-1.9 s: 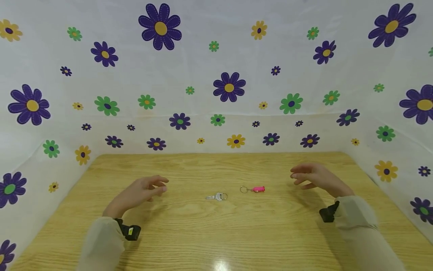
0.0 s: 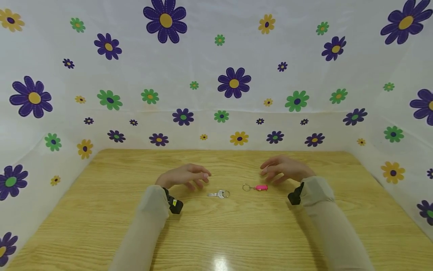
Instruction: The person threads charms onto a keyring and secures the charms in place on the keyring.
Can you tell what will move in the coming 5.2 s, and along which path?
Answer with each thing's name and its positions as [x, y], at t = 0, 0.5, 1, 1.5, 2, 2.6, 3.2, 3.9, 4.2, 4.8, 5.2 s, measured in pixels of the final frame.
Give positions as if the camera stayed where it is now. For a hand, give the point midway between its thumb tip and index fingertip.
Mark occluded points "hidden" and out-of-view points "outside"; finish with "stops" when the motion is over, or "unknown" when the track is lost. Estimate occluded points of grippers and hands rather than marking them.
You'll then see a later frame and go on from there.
left hand: [210, 175] [218, 178] [221, 184] [224, 189] [225, 190] [221, 192] [224, 188] [228, 185] [228, 185] [228, 184] [231, 182]
right hand: [262, 170] [255, 178] [253, 184] [253, 185] [253, 186] [255, 184] [254, 181] [255, 183] [255, 184] [252, 183] [249, 182]

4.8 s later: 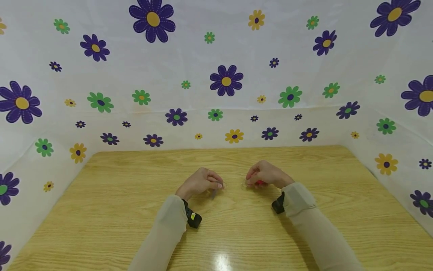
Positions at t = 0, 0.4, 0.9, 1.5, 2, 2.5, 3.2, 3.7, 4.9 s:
silver key with metal ring: [216, 189] [220, 187] stops
pink charm with keyring: [257, 183] [254, 183] [252, 184] [248, 183] [250, 182] [251, 183] [247, 180] stops
left hand: [224, 183] [227, 180] [230, 179] stops
right hand: [248, 180] [245, 180] [243, 181] [239, 181] [240, 180] [242, 181] [239, 176] stops

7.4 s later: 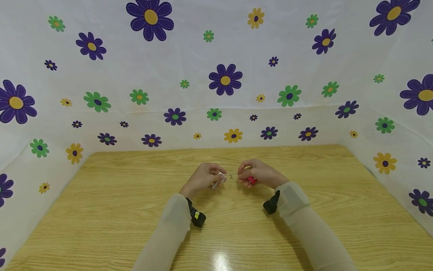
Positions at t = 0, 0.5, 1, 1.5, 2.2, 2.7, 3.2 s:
left hand: [227, 174] [223, 173] [219, 171] [218, 172] [215, 171] stops
right hand: [240, 174] [244, 172] [247, 171] [248, 171] stops

